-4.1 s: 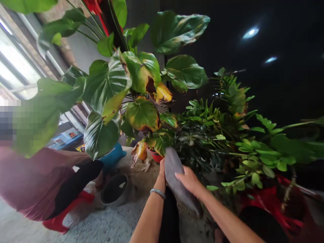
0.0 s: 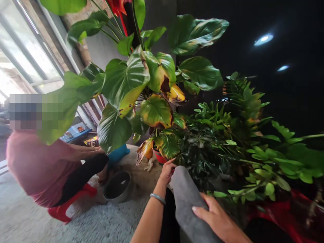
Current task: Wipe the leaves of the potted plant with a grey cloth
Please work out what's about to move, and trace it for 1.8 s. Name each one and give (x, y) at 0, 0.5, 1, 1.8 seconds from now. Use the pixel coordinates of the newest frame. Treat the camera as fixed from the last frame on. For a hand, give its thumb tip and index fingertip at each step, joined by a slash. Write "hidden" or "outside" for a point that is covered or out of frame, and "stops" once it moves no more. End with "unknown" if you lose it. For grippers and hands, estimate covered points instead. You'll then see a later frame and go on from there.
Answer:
grey cloth: (190, 206) (232, 176) (237, 169) hidden
left hand: (178, 165)/(178, 162) (197, 167)/(193, 172) (198, 171)/(193, 173) (196, 171)/(192, 173)
right hand: (195, 204)/(187, 194) (230, 170)/(227, 173) (236, 169)/(234, 168) unknown

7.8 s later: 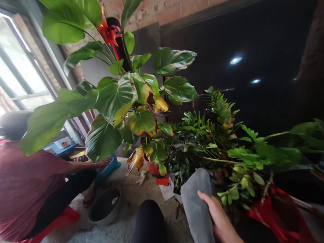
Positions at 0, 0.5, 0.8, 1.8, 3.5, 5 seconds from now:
grey cloth: (198, 206) (206, 210) (220, 176) (219, 185) (182, 174) (175, 156)
right hand: (200, 189)/(199, 193) (204, 190)/(204, 196) (219, 169)/(216, 170) (217, 169)/(213, 170) (177, 169)/(175, 167) (177, 159)/(174, 157)

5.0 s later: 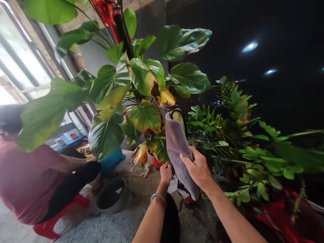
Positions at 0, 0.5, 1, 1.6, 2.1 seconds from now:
grey cloth: (180, 155) (179, 157) (215, 202) (234, 196) (219, 204)
right hand: (182, 158)/(179, 156) (181, 158)/(179, 159) (223, 194)/(216, 186) (227, 182)/(223, 183) (219, 183)/(216, 185)

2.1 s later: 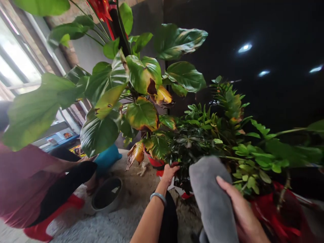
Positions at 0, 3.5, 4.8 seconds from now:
grey cloth: (214, 199) (185, 168) (199, 206)
left hand: (181, 167)/(181, 164) (171, 156)/(171, 156) (186, 170)/(184, 166)
right hand: (213, 179)/(211, 182) (183, 163)/(180, 162) (198, 183)/(195, 187)

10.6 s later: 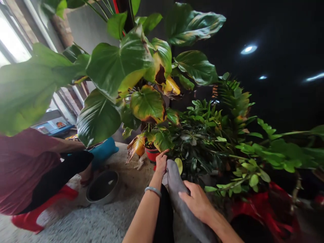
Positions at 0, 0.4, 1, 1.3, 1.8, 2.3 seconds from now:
grey cloth: (182, 199) (182, 186) (202, 201) (236, 172) (230, 187) (223, 197)
left hand: (168, 153)/(169, 150) (167, 150)/(168, 153) (187, 161)/(183, 161) (186, 163)/(182, 162) stops
right hand: (182, 186)/(179, 187) (181, 176)/(176, 173) (206, 180)/(198, 185) (234, 166)/(231, 166) (232, 168)/(226, 168) (224, 178)/(220, 179)

